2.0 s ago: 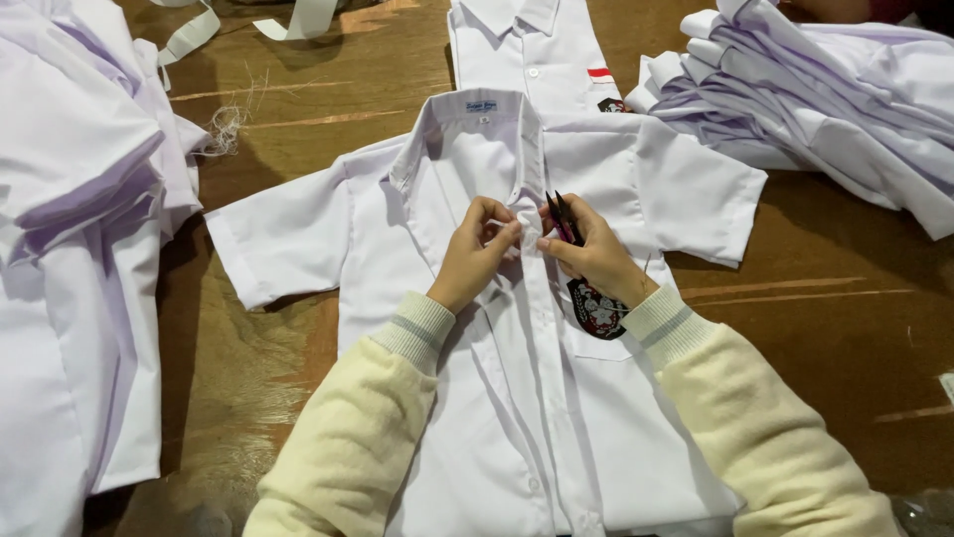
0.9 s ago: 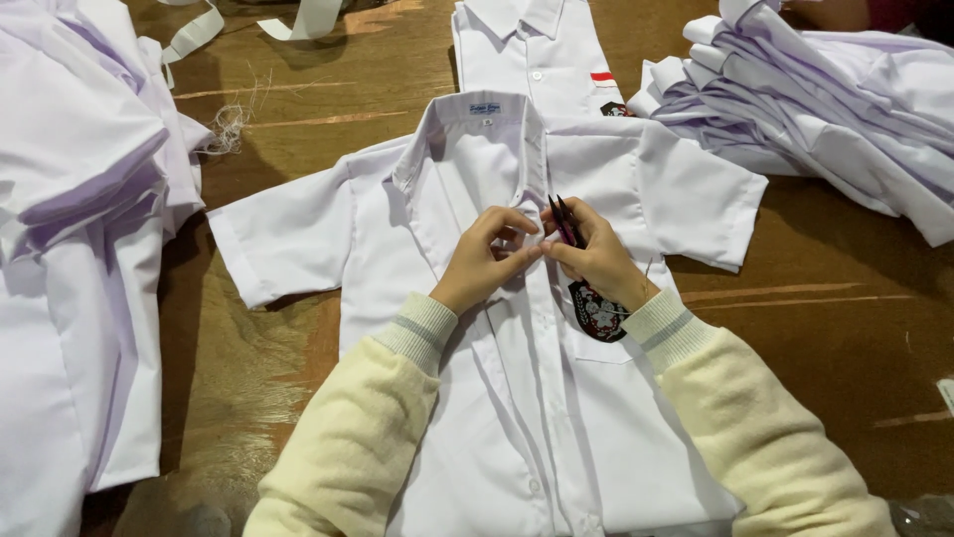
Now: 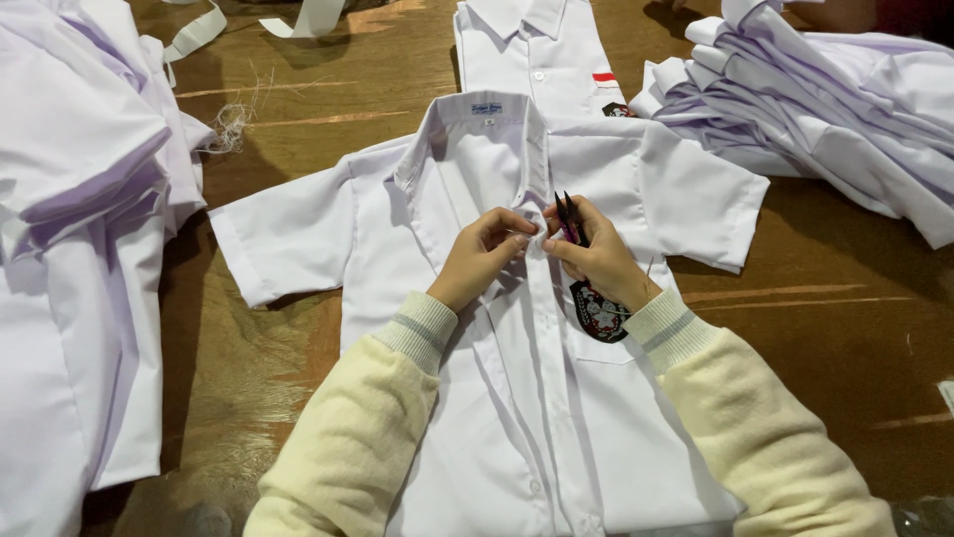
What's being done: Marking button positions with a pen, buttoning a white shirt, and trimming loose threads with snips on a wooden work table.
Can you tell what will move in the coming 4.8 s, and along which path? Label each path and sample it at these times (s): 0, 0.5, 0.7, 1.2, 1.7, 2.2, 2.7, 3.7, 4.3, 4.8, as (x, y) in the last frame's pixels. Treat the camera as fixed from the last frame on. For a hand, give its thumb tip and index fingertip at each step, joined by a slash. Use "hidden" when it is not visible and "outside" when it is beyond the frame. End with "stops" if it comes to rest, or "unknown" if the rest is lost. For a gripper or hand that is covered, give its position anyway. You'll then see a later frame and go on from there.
black and purple thread snips: (574, 228) (571, 230) (572, 230) (573, 228) (574, 226) (536, 330) (617, 268) (579, 268) (582, 252) (583, 251)
left hand: (526, 237)/(532, 226) (536, 238)/(533, 234) (525, 227)/(528, 227) (533, 235)/(528, 228) (509, 258)/(522, 219) (513, 253)/(540, 198) (515, 250)/(533, 202) (530, 277)/(535, 246) (572, 299)/(551, 270) (543, 291)/(562, 270)
right hand: (543, 246)/(548, 215) (542, 248)/(546, 215) (545, 248)/(547, 216) (545, 245)/(546, 213) (547, 236)/(552, 213) (543, 348)/(524, 337) (604, 287)/(617, 272) (562, 311)/(564, 287) (563, 286)/(565, 266) (561, 282)/(570, 260)

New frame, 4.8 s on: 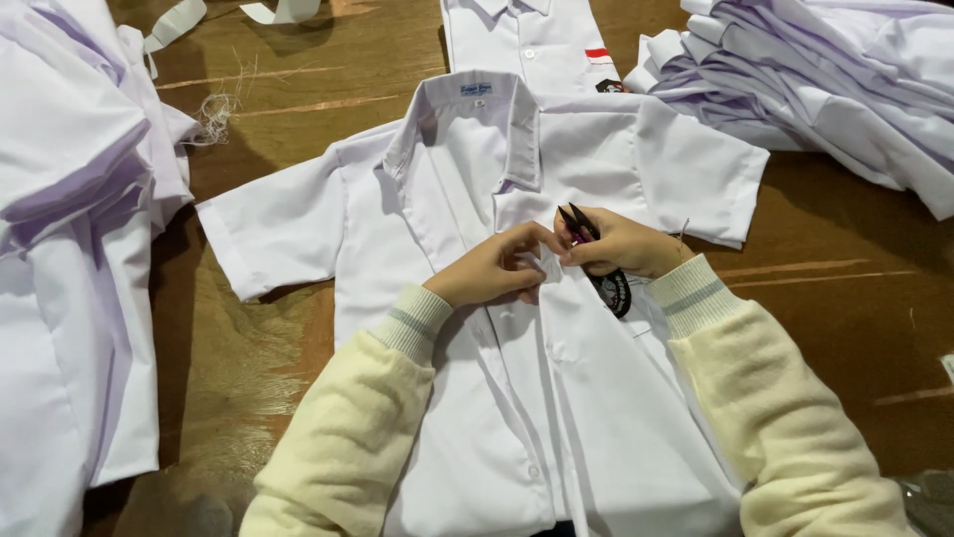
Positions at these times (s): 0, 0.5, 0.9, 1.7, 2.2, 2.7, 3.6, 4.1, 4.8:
black and purple thread snips: (581, 231) (580, 232) (580, 231) (577, 232) (579, 321) (569, 331) (588, 332) (595, 320) (582, 348)
left hand: (541, 273)/(560, 251) (544, 272)/(553, 252) (545, 273)/(554, 252) (542, 269)/(552, 250) (530, 252)/(539, 237) (542, 274)/(557, 230) (565, 369)/(547, 319) (560, 381)/(546, 301) (562, 383)/(547, 298)
right hand: (560, 263)/(568, 241) (556, 266)/(564, 242) (556, 265)/(565, 242) (556, 265)/(563, 242) (566, 338)/(567, 317) (544, 362)/(564, 323) (571, 367)/(579, 330) (566, 344)/(574, 319) (554, 354)/(564, 345)

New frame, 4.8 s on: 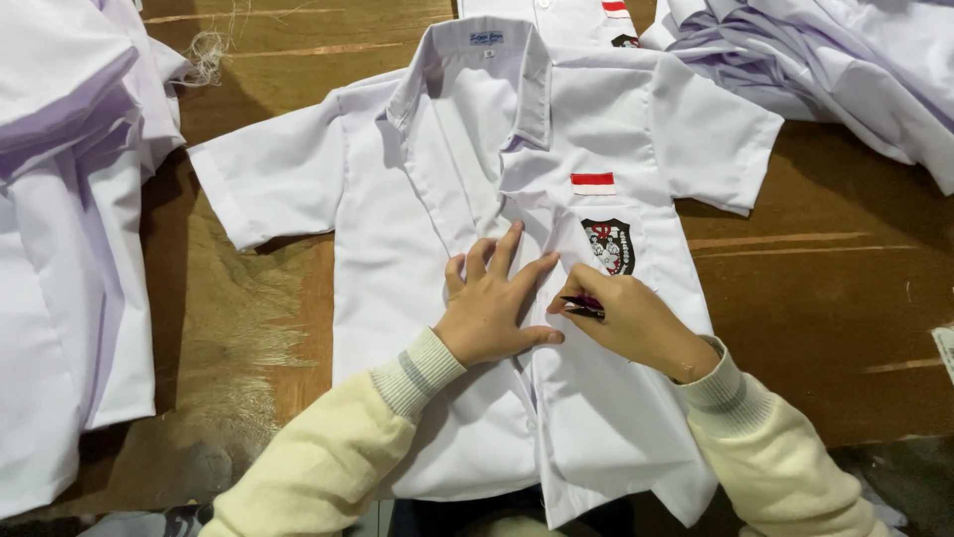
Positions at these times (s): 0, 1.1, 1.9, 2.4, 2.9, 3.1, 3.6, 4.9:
black and purple thread snips: (586, 307) (610, 255) (602, 283) (604, 285) (619, 267) (618, 261) (613, 286) (599, 290)
left hand: (564, 341)/(552, 257) (563, 311)/(571, 255) (563, 302)/(571, 254) (564, 299)/(563, 249) (568, 299)/(563, 246) (567, 301)/(560, 246) stops
right hand: (557, 312)/(568, 303) (594, 278)/(594, 238) (555, 302)/(569, 274) (570, 282)/(571, 278) (585, 271)/(590, 256) (583, 282)/(589, 243) (592, 301)/(579, 270) (584, 305)/(570, 283)

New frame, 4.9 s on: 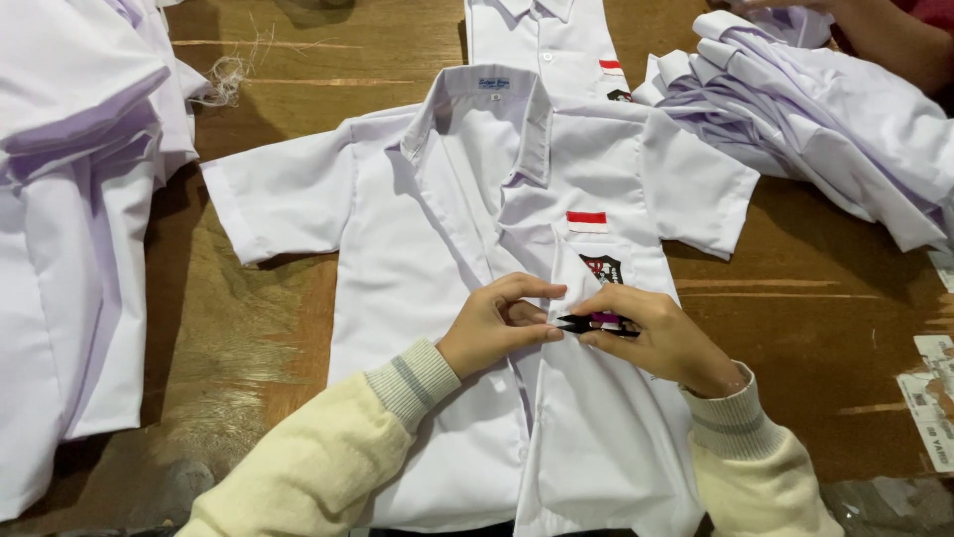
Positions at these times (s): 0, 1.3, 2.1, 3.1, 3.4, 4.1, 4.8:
white short-sleeved uniform shirt: (517, 303) (517, 304) (518, 305) (522, 315) (530, 327) (516, 337) (528, 356)
black and purple thread snips: (598, 324) (601, 323) (616, 302) (756, 293) (788, 291) stops
left hand: (558, 333)/(559, 288) (557, 334)/(559, 288) (557, 336)/(558, 289) (535, 317)/(550, 280) (513, 283)/(525, 254) (483, 519)/(517, 473) outside
right hand: (582, 338)/(569, 316) (582, 334)/(571, 320) (590, 316)/(589, 280) (753, 255)/(788, 242) (715, 229)/(709, 240) (536, 494)/(526, 458) outside

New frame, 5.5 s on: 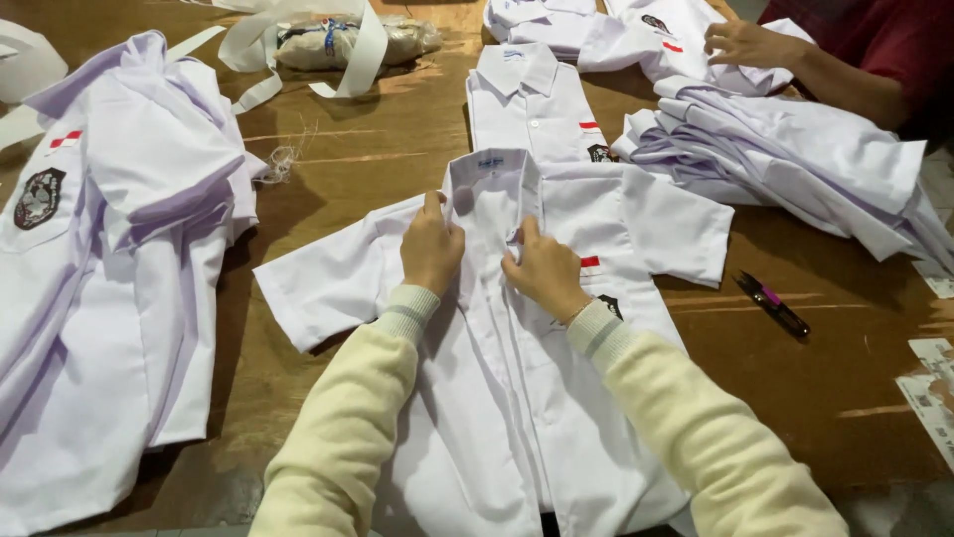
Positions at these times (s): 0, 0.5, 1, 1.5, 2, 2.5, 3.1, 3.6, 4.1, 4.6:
white short-sleeved uniform shirt: (514, 351) (519, 337) (515, 333) (513, 336) (516, 331) (514, 332) (513, 352) (520, 355) stops
left hand: (449, 227)/(442, 202) (488, 223)/(497, 206) (477, 225)/(496, 215) (490, 219)/(478, 220) (498, 233)/(499, 222) (490, 244)/(492, 235) (483, 308)/(489, 291) (512, 526)/(519, 516) (435, 446)/(440, 425) (374, 230)/(365, 223)
right hand: (505, 256)/(523, 243) (525, 234)/(521, 227) (534, 219)/(505, 201) (535, 231)/(534, 225) (515, 230)/(520, 229) (502, 242)/(504, 199) (548, 336)/(538, 309) (577, 505)/(559, 504) (622, 456)/(615, 410) (634, 189)/(652, 170)

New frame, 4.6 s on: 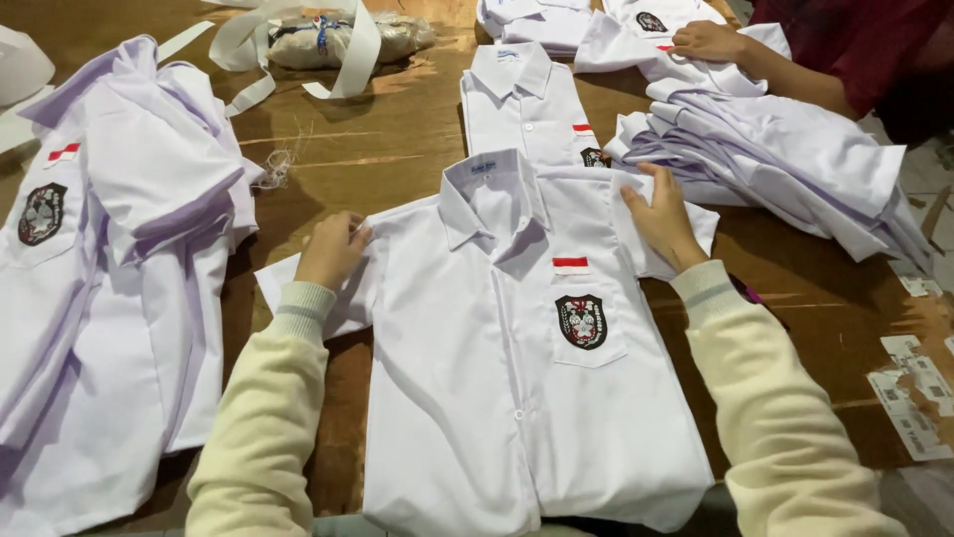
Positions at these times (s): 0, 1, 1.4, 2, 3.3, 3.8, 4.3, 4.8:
white short-sleeved uniform shirt: (510, 354) (518, 349) (518, 345) (518, 341) (520, 339) (517, 338) stops
left hand: (370, 228)/(361, 221) (403, 190)/(389, 172) (453, 210)/(475, 169) (480, 180)/(482, 157) (492, 195)/(462, 187) (468, 171)/(465, 175) (471, 167)/(465, 171) (457, 196)/(452, 187)
right hand: (623, 187)/(641, 167) (636, 189)/(651, 163) (572, 211)/(546, 179) (549, 195)/(538, 173) (497, 229)/(491, 206) (498, 227)/(488, 207) (498, 228)/(483, 215) (501, 230)/(489, 218)

